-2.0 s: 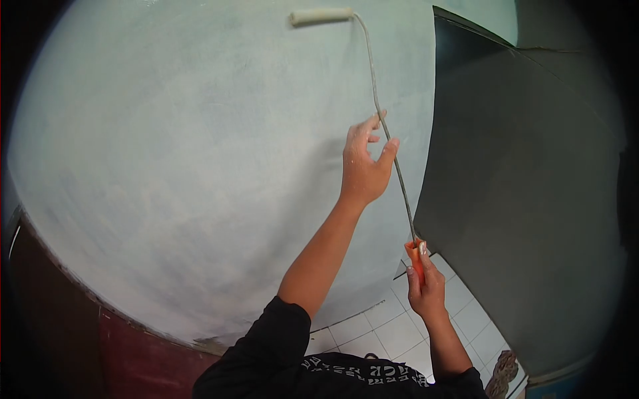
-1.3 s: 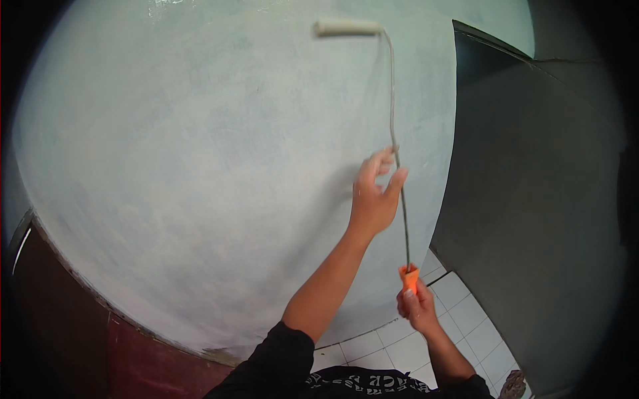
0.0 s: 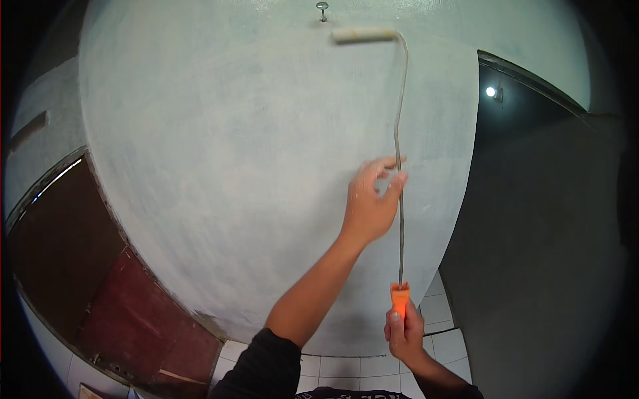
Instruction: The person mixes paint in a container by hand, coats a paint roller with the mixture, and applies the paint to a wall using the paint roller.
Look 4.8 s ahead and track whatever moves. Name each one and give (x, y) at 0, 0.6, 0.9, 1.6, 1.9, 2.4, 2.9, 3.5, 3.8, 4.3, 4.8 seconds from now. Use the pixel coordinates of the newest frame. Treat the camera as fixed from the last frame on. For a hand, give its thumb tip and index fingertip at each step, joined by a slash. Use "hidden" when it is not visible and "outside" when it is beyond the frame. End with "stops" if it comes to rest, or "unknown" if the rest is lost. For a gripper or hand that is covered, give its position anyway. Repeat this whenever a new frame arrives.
paint roller with orange handle: (399, 170) (401, 134) (388, 34) outside outside (368, 12) outside (386, 65) (402, 190) outside hidden
left hand: (404, 175)/(398, 160) (405, 133)/(399, 121) (387, 9)/(378, 12) (323, 18)/outside (322, 19)/(317, 3) (315, 36)/(316, 8) (256, 46)/(252, 20) (263, 50)/(260, 25) (299, 58)/(300, 26) (295, 41)/(294, 5) (234, 44)/(229, 12)
right hand: (395, 313)/(400, 287) (407, 289)/(411, 260) (413, 196)/(413, 166) (420, 148)/(447, 101) outside (405, 193)/(439, 138) outside (391, 220)/(421, 184) (382, 313)/(406, 292) (428, 65)/(452, 31) outside

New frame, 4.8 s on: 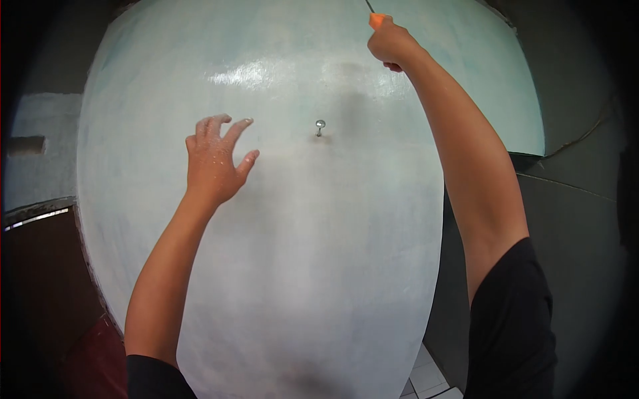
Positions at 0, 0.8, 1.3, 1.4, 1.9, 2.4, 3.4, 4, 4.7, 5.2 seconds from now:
paint roller with orange handle: (371, 11) (396, 166) outside outside outside outside outside (415, 156) (407, 193) outside
left hand: (248, 154)/(247, 122) (248, 157)/(247, 129) (237, 147)/(235, 121) (231, 142)/(229, 116) (244, 148)/(242, 121) (270, 141)/(269, 114) (298, 137)/(299, 107) (322, 152)/(323, 129) (303, 152)/(301, 124) (206, 149)/(200, 117)
right hand: (382, 43)/(393, 18) (417, 300)/(429, 272) (391, 36)/(391, 27) (381, 12)/(381, 6) (397, 6)/(399, 12) outside (420, 8)/(414, 3) (429, 277)/(444, 242) (441, 327)/(455, 290) (363, 48)/(363, 21)

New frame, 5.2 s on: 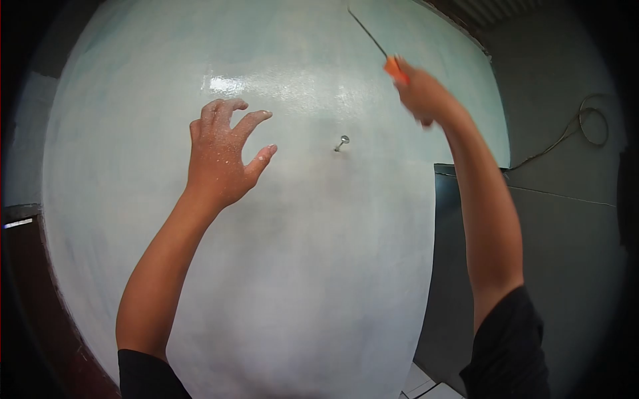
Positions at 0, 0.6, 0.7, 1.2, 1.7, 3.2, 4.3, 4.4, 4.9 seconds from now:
paint roller with orange handle: (365, 30) (357, 70) (357, 68) (352, 36) (341, 8) (345, 14) (379, 202) (381, 222) (387, 233)
left hand: (264, 149)/(264, 117) (197, 163)/(196, 137) (204, 163)/(202, 137) (283, 158)/(285, 130) (265, 158)/(269, 132) (260, 182)/(266, 158) (326, 222)/(325, 197) (345, 229)/(341, 209) (396, 251)/(386, 246)
right hand: (404, 83)/(401, 59) (411, 138)/(416, 111) (419, 136)/(421, 111) (409, 67)/(405, 52) (366, 28)/(361, 23) (377, 42)/(368, 28) (389, 314)/(399, 282) (391, 336)/(401, 306) (405, 353)/(414, 323)

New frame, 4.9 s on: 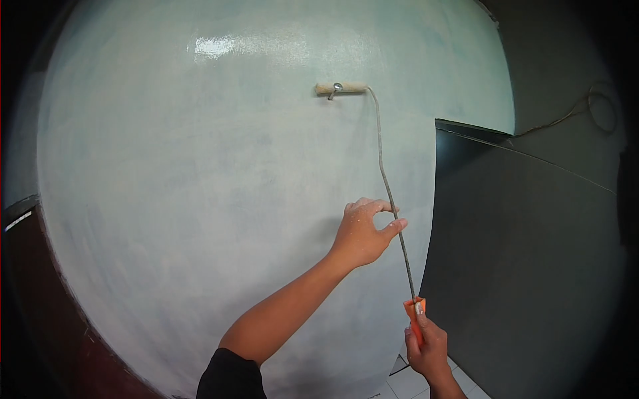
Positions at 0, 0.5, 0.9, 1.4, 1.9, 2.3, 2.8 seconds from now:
paint roller with orange handle: (391, 199) (393, 188) (345, 206) (338, 210) (337, 188) (341, 258) (332, 124)
left hand: (403, 221)/(390, 214) (398, 208)/(393, 193) (353, 231)/(351, 212) (342, 231)/(340, 216) (340, 205)/(336, 194) (341, 278)/(339, 267) (328, 137)/(319, 126)
right hand: (409, 331)/(420, 301) (408, 322)/(405, 293) (371, 350)/(376, 319) (357, 347)/(358, 323) (357, 325)/(359, 300) (355, 365)/(354, 346) (363, 272)/(367, 235)

